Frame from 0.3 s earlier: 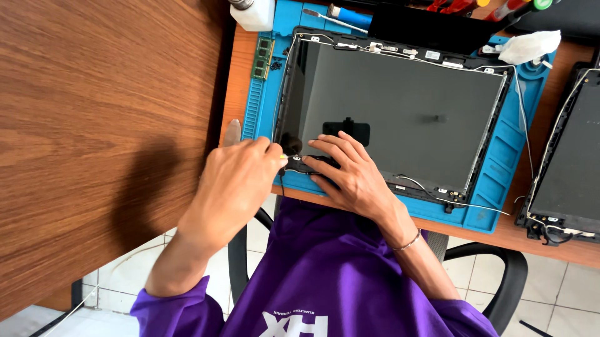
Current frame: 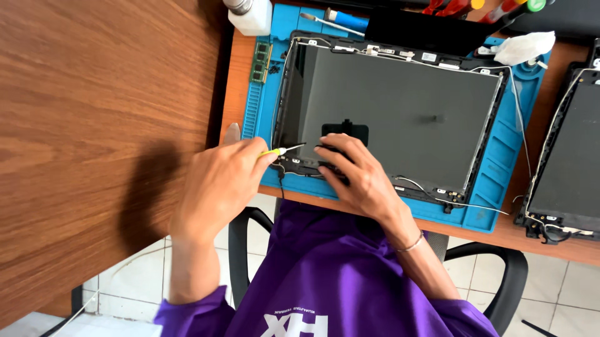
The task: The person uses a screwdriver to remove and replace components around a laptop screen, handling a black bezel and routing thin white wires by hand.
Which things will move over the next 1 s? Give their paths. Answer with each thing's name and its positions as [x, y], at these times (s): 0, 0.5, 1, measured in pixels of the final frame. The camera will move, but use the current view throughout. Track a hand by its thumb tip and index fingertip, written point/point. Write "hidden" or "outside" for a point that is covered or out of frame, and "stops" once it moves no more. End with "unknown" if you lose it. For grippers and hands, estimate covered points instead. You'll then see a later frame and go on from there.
yellow-green screwdriver: [279, 152] [288, 113] [280, 104]
left hand: [274, 153]/[256, 159] [279, 117]/[277, 119] [271, 110]/[278, 106]
right hand: [323, 170]/[318, 150] [442, 134]/[468, 111] [479, 134]/[507, 113]

